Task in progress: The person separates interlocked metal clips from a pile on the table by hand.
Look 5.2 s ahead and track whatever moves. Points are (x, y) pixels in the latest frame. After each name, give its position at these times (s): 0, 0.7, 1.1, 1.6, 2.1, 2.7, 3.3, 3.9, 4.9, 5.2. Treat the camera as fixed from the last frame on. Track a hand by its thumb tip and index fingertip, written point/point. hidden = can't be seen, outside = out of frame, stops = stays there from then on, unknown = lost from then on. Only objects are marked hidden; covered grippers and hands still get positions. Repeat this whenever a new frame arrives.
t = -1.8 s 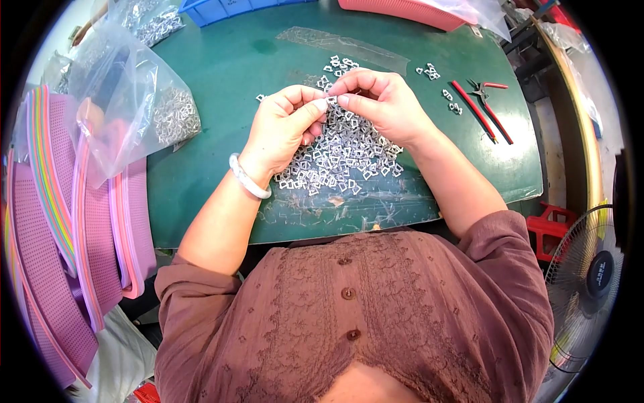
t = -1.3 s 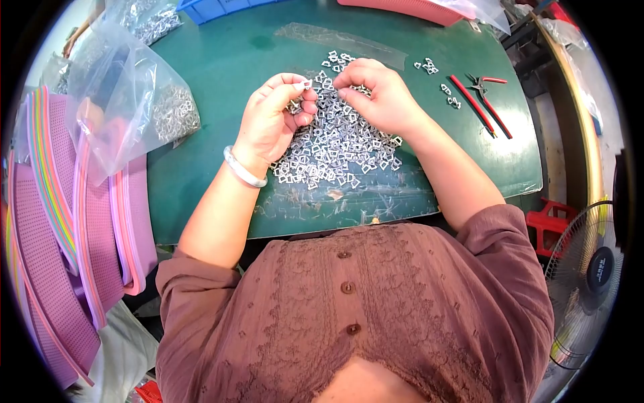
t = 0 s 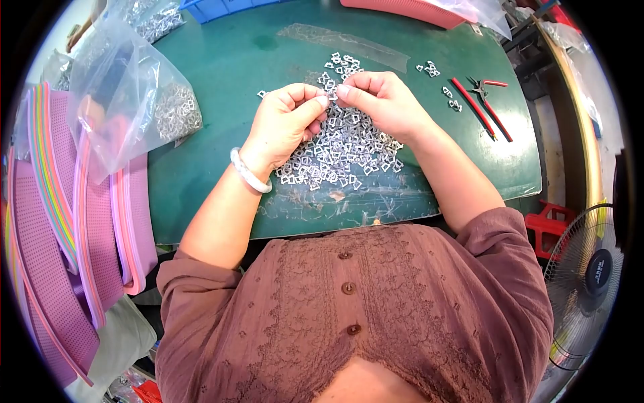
silver metal clip: (332, 96) (331, 95) (319, 93) hidden hidden hidden hidden hidden hidden hidden
left hand: (325, 98)/(328, 100) (319, 93)/(328, 99) (309, 89)/(315, 91) (308, 90)/(318, 87) (327, 102)/(331, 104) (321, 93)/(325, 94) (325, 98)/(330, 97) (318, 94)/(325, 92) (306, 91)/(313, 85) (311, 95)/(319, 94)
right hand: (341, 92)/(337, 97) (342, 93)/(337, 93) (340, 96)/(338, 93) (346, 109)/(346, 105) (340, 96)/(338, 97) (340, 91)/(337, 97) (342, 94)/(339, 97) (340, 96)/(337, 93) (343, 115)/(343, 111) (339, 98)/(342, 97)

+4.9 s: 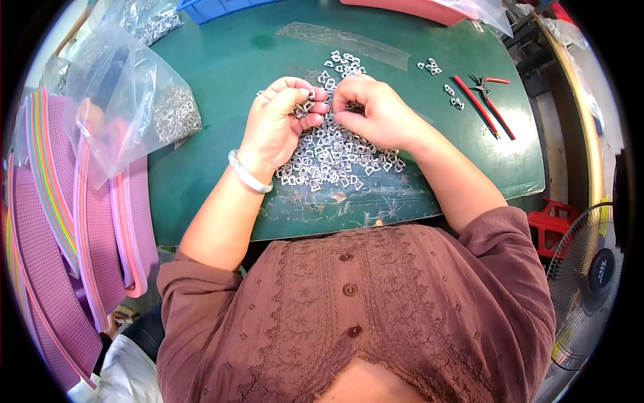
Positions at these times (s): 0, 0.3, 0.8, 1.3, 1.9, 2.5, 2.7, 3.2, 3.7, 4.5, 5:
bunch of silver metal clips: (302, 109) (305, 115) (311, 125) (311, 123) (310, 120) (298, 106) (300, 109) (312, 122) stops
left hand: (305, 90)/(312, 85) (310, 95)/(319, 94) (323, 98)/(329, 99) (323, 97)/(327, 99) (318, 93)/(327, 100) (298, 87)/(306, 86) (302, 87)/(313, 87) (322, 97)/(327, 98) (326, 98)/(330, 101) (319, 94)/(330, 101) (323, 96)/(329, 98)
right hand: (343, 115)/(343, 111) (339, 98)/(342, 96) (336, 105)/(340, 93) (340, 95)/(339, 102) (340, 94)/(334, 92) (344, 111)/(341, 104) (342, 110)/(340, 106) (339, 100)/(339, 92) (341, 91)/(338, 97) (340, 89)/(338, 96) (340, 95)/(335, 94)

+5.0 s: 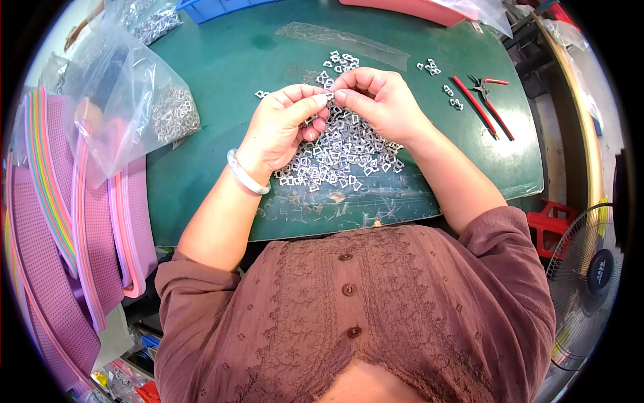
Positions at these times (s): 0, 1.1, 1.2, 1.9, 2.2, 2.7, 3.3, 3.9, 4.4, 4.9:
left hand: (322, 96)/(328, 98) (310, 94)/(317, 90) (312, 97)/(321, 94) (327, 107)/(328, 106) (332, 110)/(332, 113) (323, 100)/(325, 101) (325, 102)/(328, 102) (320, 100)/(329, 99) (325, 101)/(327, 103) (328, 101)/(330, 105)
right hand: (339, 95)/(334, 94) (349, 117)/(346, 112) (347, 124)/(347, 119) (344, 117)/(343, 114) (341, 103)/(335, 100) (340, 94)/(335, 100) (342, 91)/(337, 97) (340, 92)/(337, 97) stops

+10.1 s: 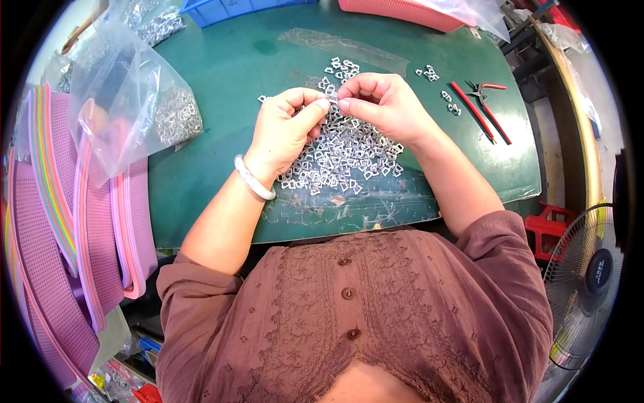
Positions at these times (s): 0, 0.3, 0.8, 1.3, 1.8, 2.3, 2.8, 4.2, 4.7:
bunch of silver metal clips: hidden hidden (307, 123) (294, 122) (85, 108) hidden hidden hidden hidden
silver metal clip: (334, 102) (335, 100) (430, 64) hidden hidden hidden hidden hidden hidden
left hand: (327, 102)/(331, 102) (329, 105)/(332, 104) (320, 99)/(329, 100) (307, 97)/(317, 92) (81, 72)/(90, 58) (120, 73)/(122, 57) (292, 129)/(287, 103) (322, 119)/(320, 117) (323, 118)/(326, 121)
right hand: (342, 106)/(338, 101) (345, 98)/(338, 97) (436, 64)/(434, 63) (441, 67)/(437, 67) (431, 73)/(428, 70) (394, 102)/(382, 91) (349, 100)/(335, 86) (332, 106)/(324, 104) (339, 107)/(333, 109)

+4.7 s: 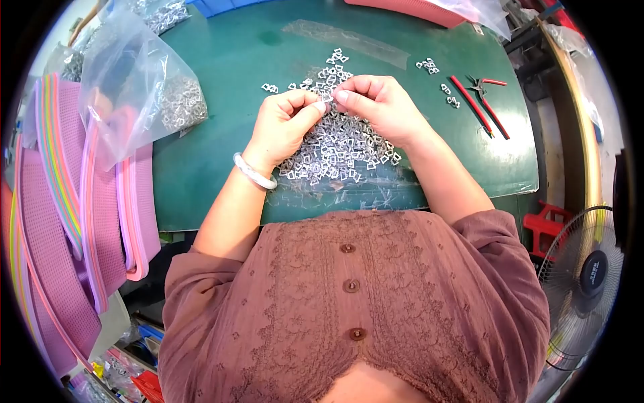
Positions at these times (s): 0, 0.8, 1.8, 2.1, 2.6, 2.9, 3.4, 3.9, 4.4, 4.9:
silver metal clip: (329, 101) (330, 105) (303, 99) hidden hidden hidden hidden hidden hidden hidden
left hand: (324, 107)/(327, 109) (319, 107)/(327, 107) (295, 96)/(302, 92) (297, 95)/(309, 90) (323, 107)/(328, 111) (320, 105)/(327, 110) (319, 104)/(325, 110) (315, 103)/(320, 103) (289, 97)/(299, 88) (315, 105)/(321, 110)
right hand: (340, 97)/(334, 99) (339, 99)/(336, 104) (339, 119)/(336, 111) (333, 117)/(333, 114) (337, 98)/(333, 100) (338, 102)/(334, 105) (337, 105)/(333, 105) (341, 105)/(335, 99) (332, 129)/(326, 118) (334, 111)/(331, 104)

